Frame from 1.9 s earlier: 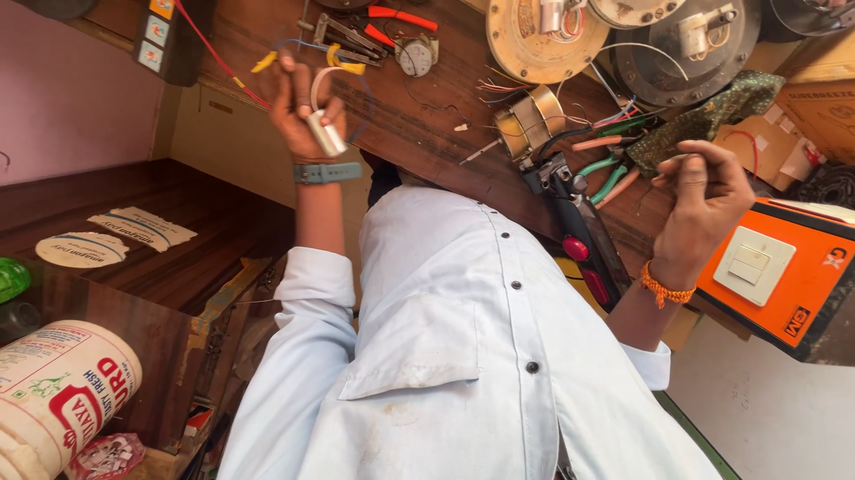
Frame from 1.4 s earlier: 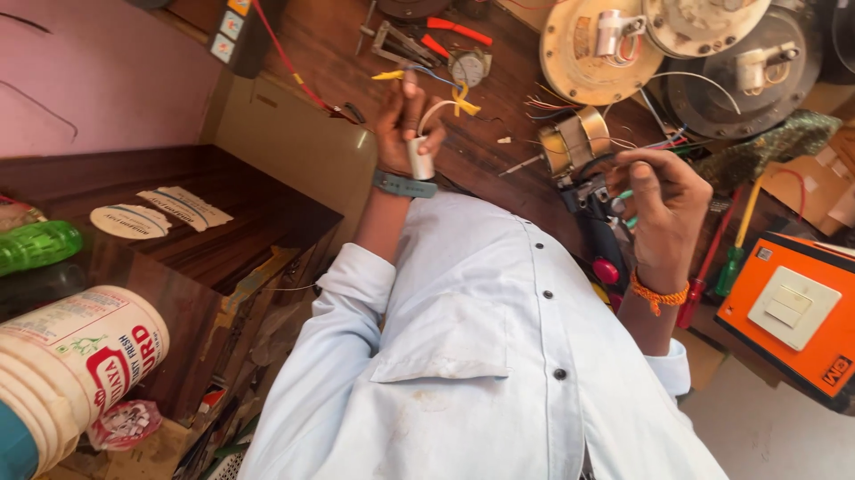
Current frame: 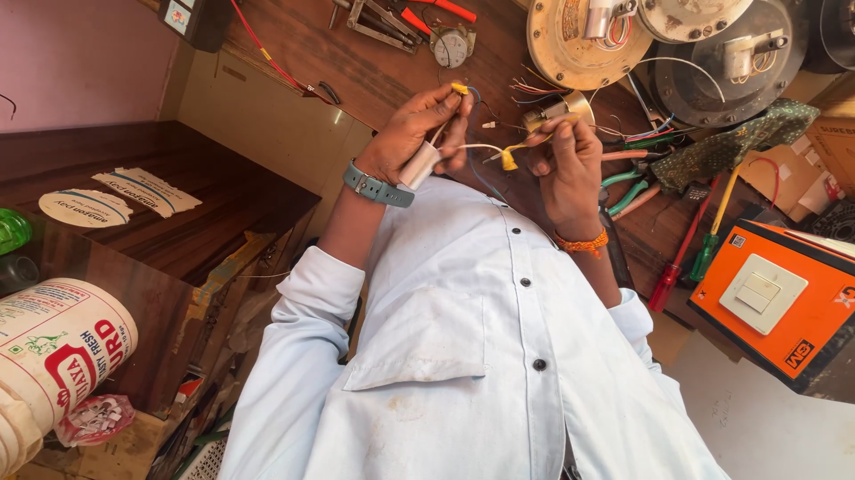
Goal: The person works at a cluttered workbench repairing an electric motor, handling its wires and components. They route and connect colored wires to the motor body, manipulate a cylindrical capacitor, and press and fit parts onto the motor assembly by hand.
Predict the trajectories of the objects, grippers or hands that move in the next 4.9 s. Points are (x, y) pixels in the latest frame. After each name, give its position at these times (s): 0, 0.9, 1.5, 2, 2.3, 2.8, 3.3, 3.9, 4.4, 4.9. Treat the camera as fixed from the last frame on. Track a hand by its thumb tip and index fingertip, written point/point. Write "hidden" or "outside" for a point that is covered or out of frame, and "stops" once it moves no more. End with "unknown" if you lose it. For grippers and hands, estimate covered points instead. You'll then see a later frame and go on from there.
white cylindrical capacitor: (419, 165) (368, 145) (431, 177) hidden hidden hidden hidden hidden hidden hidden
short yellow wire with tape: (513, 152) (630, 127) (733, 105) stops
thin blue wire: (474, 163) outside (414, 88) (465, 88) (496, 88) (292, 76) (351, 76) hidden hidden hidden
piece of yellow tape: (460, 89) (343, 30) (473, 89) (475, 83) (473, 88) (396, 47) (446, 95) hidden hidden hidden
left hand: (455, 92)/(466, 115) (353, 54)/(369, 56) (469, 103)/(481, 123) (476, 100)/(477, 96) (483, 102)/(483, 96) (401, 64)/(403, 88) (429, 110)/(431, 109) (408, 68)/(404, 76) (470, 124)/(471, 116) (458, 110)/(469, 102)

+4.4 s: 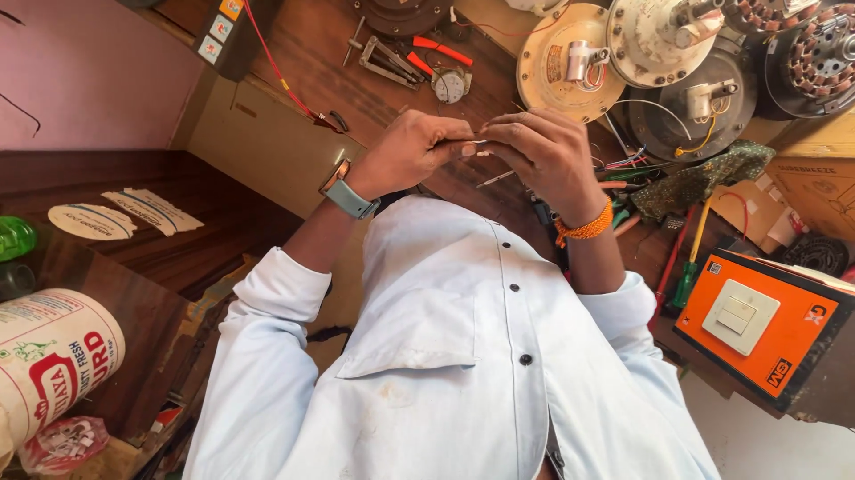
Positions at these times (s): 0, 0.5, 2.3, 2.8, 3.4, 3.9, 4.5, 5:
white cylindrical capacitor: hidden hidden (455, 163) (382, 145) (437, 177) (439, 181) (439, 191) (441, 194)
thin blue wire: hidden hidden (501, 112) (593, 309) (624, 315) (625, 297) (657, 307) (589, 199)
left hand: (470, 149)/(471, 143) (459, 138)/(469, 131) (488, 103)/(494, 99) (388, 62)/(394, 60) (474, 109)/(477, 120) (454, 100)/(460, 114) (440, 106)/(454, 126) (487, 125)/(489, 139)
right hand: (488, 144)/(487, 127) (500, 141)/(490, 159) (509, 125)/(509, 124) (647, 358)/(650, 354) (627, 391)/(716, 421) (631, 353)/(641, 368) (698, 433)/(695, 424) (567, 116)/(554, 110)

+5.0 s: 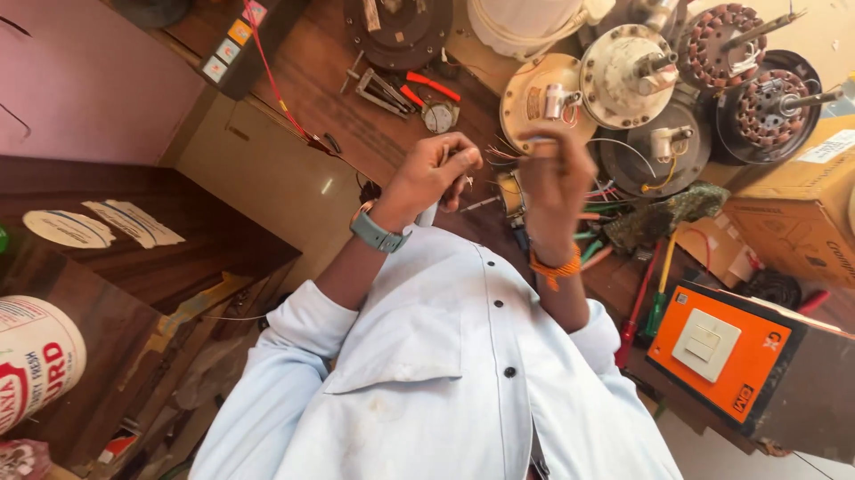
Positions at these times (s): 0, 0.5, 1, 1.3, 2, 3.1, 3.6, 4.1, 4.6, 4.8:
thin blue wire: (563, 221) (517, 147) hidden hidden hidden hidden hidden hidden (475, 214) (479, 211)
left hand: (471, 151)/(472, 165) (481, 154)/(486, 156) (469, 133)/(476, 131) (468, 133)/(475, 139) (476, 155)/(482, 156) (490, 171)/(496, 172) (498, 175)/(504, 176) (498, 171)/(503, 171) (493, 175)/(492, 181) (497, 181)/(496, 186)
right hand: (542, 145)/(531, 139) (493, 137)/(493, 136) (503, 142)/(483, 166) (479, 158)/(474, 183) (471, 176)/(478, 192) (484, 192)/(486, 204) (491, 191)/(491, 202) (491, 193)/(496, 203) (509, 179)/(515, 165) (503, 185)/(511, 175)

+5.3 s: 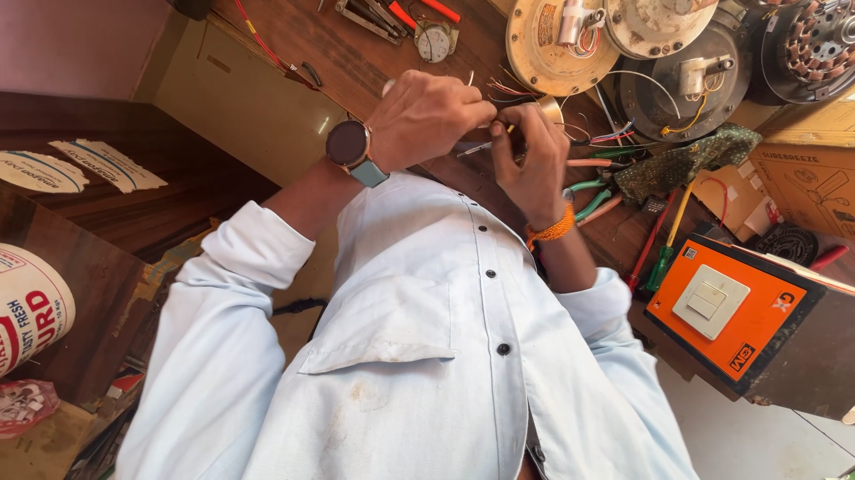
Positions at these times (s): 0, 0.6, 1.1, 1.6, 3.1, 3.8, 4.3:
thin blue wire: (470, 145) hidden hidden (431, 191) (473, 196) (461, 184) (436, 222)
left hand: (477, 123)/(487, 111) (454, 81)/(466, 76) (449, 148)/(456, 140) (416, 163)/(421, 157) (457, 168)/(454, 167) (444, 163)/(441, 164) (434, 184)/(431, 197)
right hand: (500, 122)/(503, 122) (522, 141)/(543, 109) (471, 146)/(475, 140) (433, 174)/(432, 155) (483, 167)/(476, 170) (465, 161)/(453, 158) (452, 185)/(447, 177)

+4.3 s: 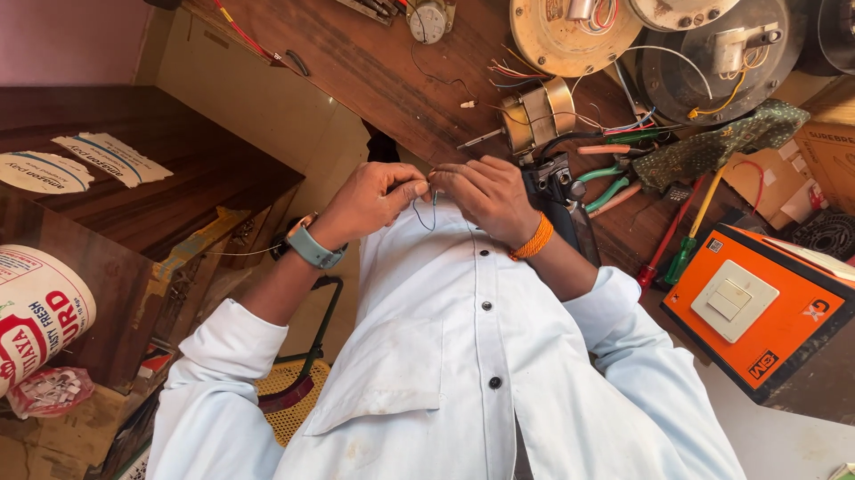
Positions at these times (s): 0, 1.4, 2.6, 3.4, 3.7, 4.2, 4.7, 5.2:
thin blue wire: (429, 227) (436, 236) hidden hidden hidden hidden (502, 69) (477, 56)
left hand: (426, 187)/(424, 199) (422, 180)/(428, 180) (488, 37)/(491, 29) (566, 66)/(564, 63) (566, 70)/(571, 67) (548, 93)/(552, 84) (538, 13)/(546, 5) outside
right hand: (445, 187)/(439, 179) (500, 142)/(493, 161) (582, 81)/(589, 85) (577, 80)/(582, 74) (577, 77)/(582, 73) (580, 77)/(568, 90) (583, 93)/(574, 91) (542, 58)/(546, 51)

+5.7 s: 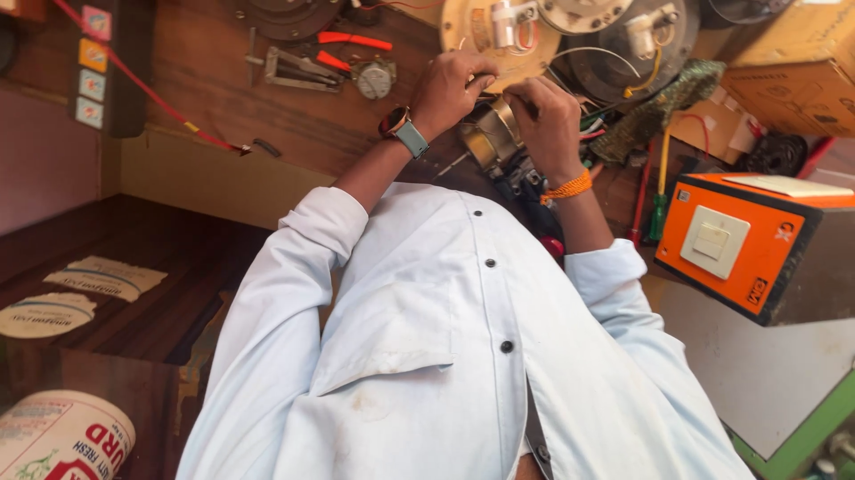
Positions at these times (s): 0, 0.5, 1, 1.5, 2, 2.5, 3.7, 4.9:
left hand: (490, 79)/(492, 71) (518, 91)/(520, 84) (523, 98)/(525, 93) (518, 95)/(519, 87) (506, 85)/(508, 78) (499, 85)/(501, 81) (491, 79)/(494, 75) (501, 83)/(502, 76)
right hand: (508, 97)/(510, 90) (531, 93)/(533, 89) (541, 94)/(536, 95) (527, 97)/(532, 88) (527, 96)/(530, 73) (511, 88)/(518, 86) (506, 93)/(513, 76) (515, 81)/(518, 62)

